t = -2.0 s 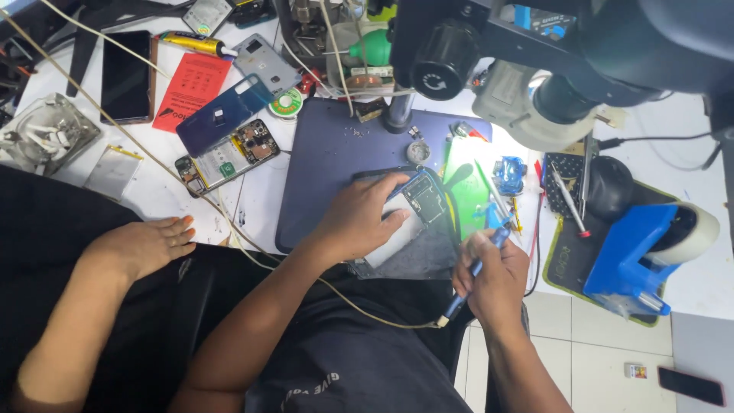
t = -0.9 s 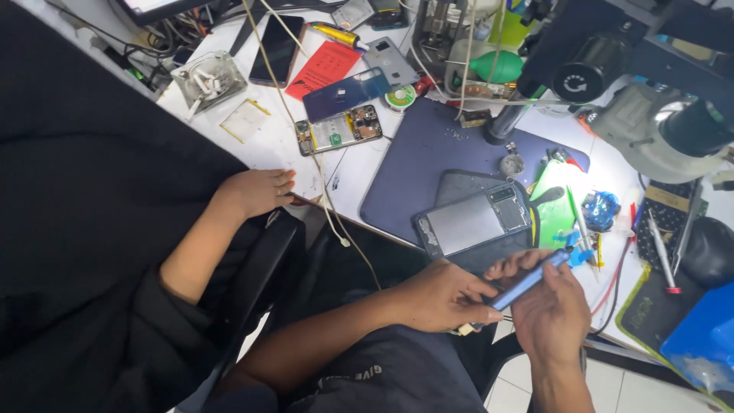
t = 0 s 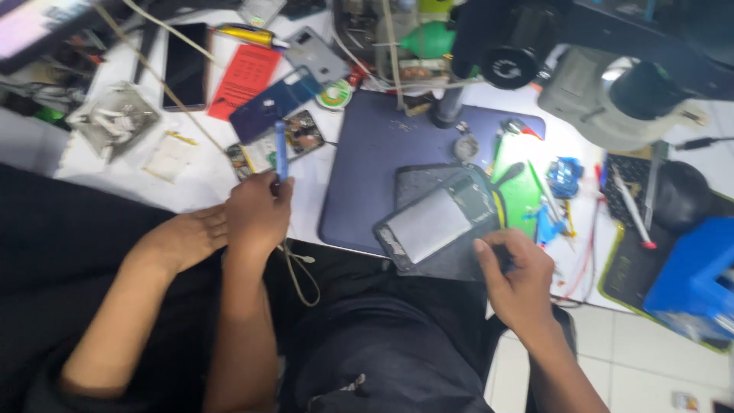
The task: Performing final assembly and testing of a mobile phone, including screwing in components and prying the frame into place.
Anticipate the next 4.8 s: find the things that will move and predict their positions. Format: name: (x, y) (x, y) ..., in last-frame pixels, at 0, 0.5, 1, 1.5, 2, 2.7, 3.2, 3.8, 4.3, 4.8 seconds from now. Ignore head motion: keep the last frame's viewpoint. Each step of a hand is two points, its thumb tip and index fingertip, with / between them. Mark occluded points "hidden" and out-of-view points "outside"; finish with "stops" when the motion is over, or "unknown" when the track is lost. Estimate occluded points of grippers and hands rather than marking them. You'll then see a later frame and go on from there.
blue corded soldering iron: (281, 158) (262, 105) (241, 110) (243, 118) stops
blue phone with exposed silver battery: (437, 218) (437, 218) (437, 218) (452, 219) (456, 221) (456, 225) (453, 225) (450, 224) (444, 223) (452, 224)
left hand: (295, 174)/(286, 183) (256, 125)/(258, 142) (319, 144)/(310, 140) (452, 235)/(431, 191) (444, 208)/(435, 205) (444, 199)/(443, 195) (440, 197)/(435, 199) (419, 175)/(418, 193) (422, 202)/(416, 195) (434, 197)/(435, 199)
right hand: (484, 241)/(485, 250) (479, 245)/(485, 251) (475, 245)/(478, 251) (475, 244)/(479, 252) (476, 242)/(477, 251) (470, 243)/(478, 248) (469, 244)/(475, 239) (469, 245)/(471, 235) stops

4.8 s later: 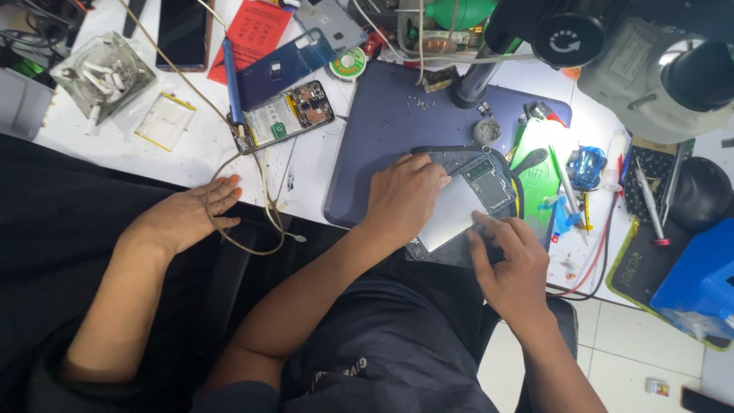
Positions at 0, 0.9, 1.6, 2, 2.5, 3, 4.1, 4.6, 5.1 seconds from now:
blue phone with exposed silver battery: (455, 206) (449, 205) (468, 208) (436, 200) (408, 186) (465, 206) (476, 222) (473, 217) (476, 210)
metal tweezers: (672, 184) (672, 184) (672, 184) (672, 184) (672, 184) (661, 155) (672, 278) (664, 222) (668, 199)
left hand: (438, 177)/(438, 178) (405, 171)/(403, 182) (433, 214)/(428, 202) (444, 211)/(413, 178) (421, 170)/(432, 143) (464, 221)/(486, 203) (458, 235)/(460, 216) (451, 226)/(448, 212) (456, 214)/(455, 203)
right hand: (470, 229)/(473, 216) (470, 229)/(474, 217) (492, 231)/(493, 220) (628, 221)/(628, 216) (682, 232)/(682, 224) (651, 188)/(679, 186) (606, 273)/(625, 263) (634, 253)/(635, 257) (647, 227)/(655, 218)

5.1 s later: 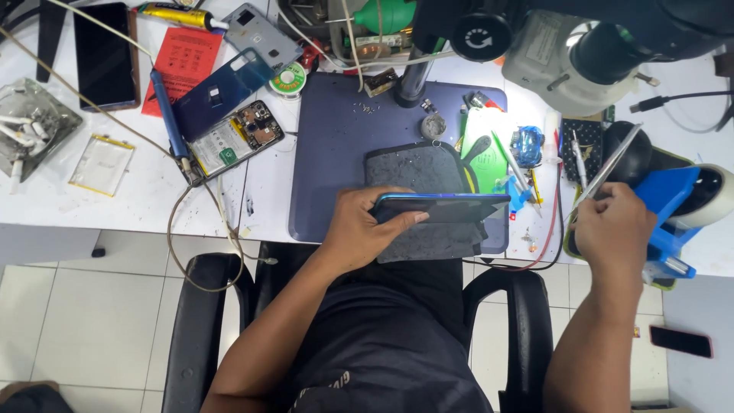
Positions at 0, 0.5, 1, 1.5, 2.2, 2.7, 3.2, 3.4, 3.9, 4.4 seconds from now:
blue phone with exposed silver battery: (442, 206) (437, 197) (455, 200) (449, 189) (437, 185) (452, 203) (464, 214) (444, 203) (423, 222) (430, 240)
small black camera lens cover: hidden hidden hidden hidden hidden hidden hidden hidden (404, 183) (413, 199)
left hand: (424, 214)/(421, 203) (438, 205)/(439, 185) (461, 212)/(465, 166) (457, 179)/(456, 156) (474, 211)/(441, 137) (474, 233)/(452, 154) (482, 249)/(473, 172) (449, 228)/(446, 140) (392, 210)/(394, 215) (388, 198)/(407, 186)
right hand: (596, 194)/(601, 184) (477, 225)/(477, 186) (478, 217)/(479, 175) (503, 194)/(482, 172) (485, 178)/(470, 191) (505, 204)/(493, 227) (516, 224)/(520, 250) (494, 222)/(482, 213) (406, 275)/(478, 205) (426, 259)/(487, 217)

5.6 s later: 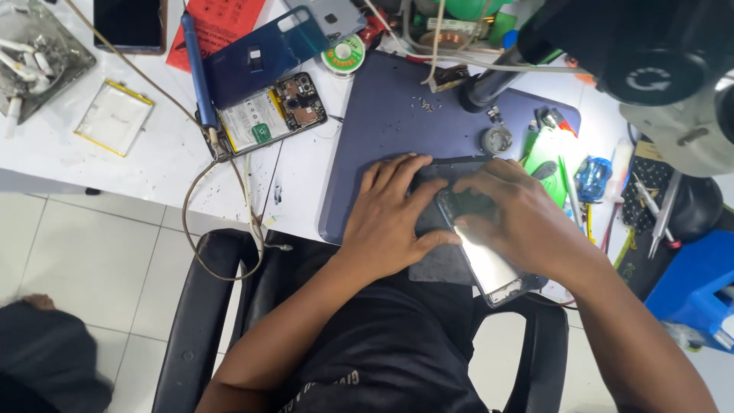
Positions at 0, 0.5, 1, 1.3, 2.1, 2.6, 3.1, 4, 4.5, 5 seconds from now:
small black camera lens cover: (448, 209) (449, 208) (450, 207) (451, 206) (537, 190) stops
silver screwdriver with red cap: (655, 210) (655, 210) (655, 210) (655, 210) (655, 210) (655, 210) (655, 210) (655, 210) (647, 199) (711, 218)
left hand: (461, 237)/(444, 184) (461, 234)/(444, 187) (459, 235)/(442, 188) (451, 234)/(441, 188) (428, 188)/(416, 186) (404, 167)/(400, 155) (347, 163)/(342, 153) (383, 173)/(374, 157) (380, 171)/(374, 158) (376, 173)/(369, 165)
right hand: (458, 220)/(456, 191) (458, 221)/(457, 194) (447, 217)/(455, 197) (447, 217)/(449, 196) (577, 191)/(570, 186) (634, 222)/(627, 217) (612, 213)/(607, 203) (733, 260)/(723, 231) (683, 236)/(674, 221) outside/(725, 218)

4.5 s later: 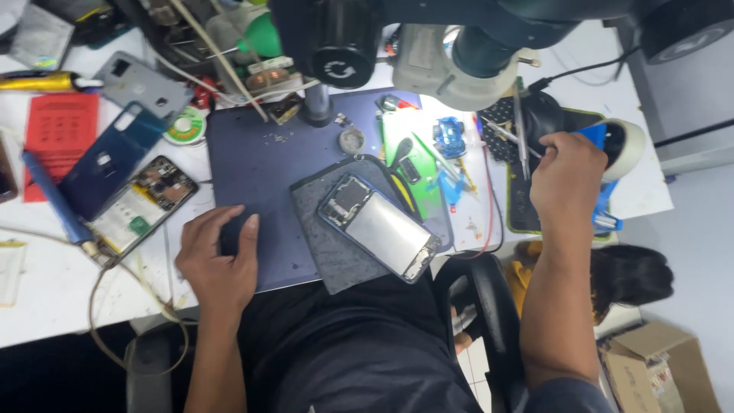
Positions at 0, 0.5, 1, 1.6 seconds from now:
silver screwdriver with red cap: (513, 138) (576, 129) (378, 212) (316, 210)
left hand: (257, 217)/(248, 208) (252, 221)/(246, 216) (338, 239)/(313, 214) (335, 236)/(314, 208)
right hand: (553, 156)/(542, 146) (602, 140)/(588, 124) (369, 216)/(381, 208) (309, 208)/(333, 208)

